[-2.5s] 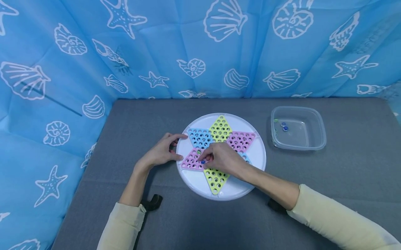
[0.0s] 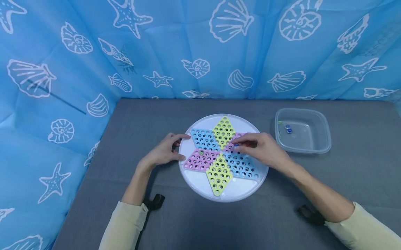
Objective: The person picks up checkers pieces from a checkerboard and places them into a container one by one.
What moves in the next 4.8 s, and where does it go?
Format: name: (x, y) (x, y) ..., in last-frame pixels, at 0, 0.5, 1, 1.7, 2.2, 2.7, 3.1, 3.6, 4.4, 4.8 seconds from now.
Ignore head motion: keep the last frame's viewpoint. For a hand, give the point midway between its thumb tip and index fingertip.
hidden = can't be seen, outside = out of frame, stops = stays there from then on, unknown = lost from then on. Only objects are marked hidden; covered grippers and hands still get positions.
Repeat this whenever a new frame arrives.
blue glass marble: (236, 145) (258, 135) (272, 131) (285, 126) (284, 124) (283, 124) (281, 126) hidden hidden hidden
right hand: (238, 147) (260, 137) (273, 132) (287, 126) (286, 124) (285, 123) (285, 126) (285, 128) (275, 122) (251, 135)

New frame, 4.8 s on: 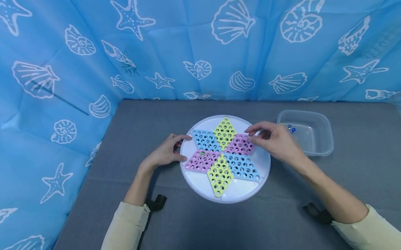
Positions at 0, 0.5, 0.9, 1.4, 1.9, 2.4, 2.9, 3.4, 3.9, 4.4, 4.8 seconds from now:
green glass marble: (203, 153) (203, 153) (203, 153) (203, 153) (203, 153) (203, 153) (208, 152) (222, 147) (237, 142) (257, 135) (274, 132)
right hand: (252, 136) (232, 145) (218, 150) (208, 154) (204, 154) (204, 153) (211, 153) (223, 150) (240, 142) (260, 136) (277, 133)

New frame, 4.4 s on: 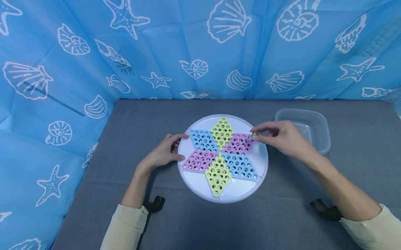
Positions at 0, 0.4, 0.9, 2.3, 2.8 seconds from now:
green glass marble: (254, 135) (271, 131) (283, 128) (280, 128) hidden
right hand: (257, 136) (274, 132) (286, 128) stops

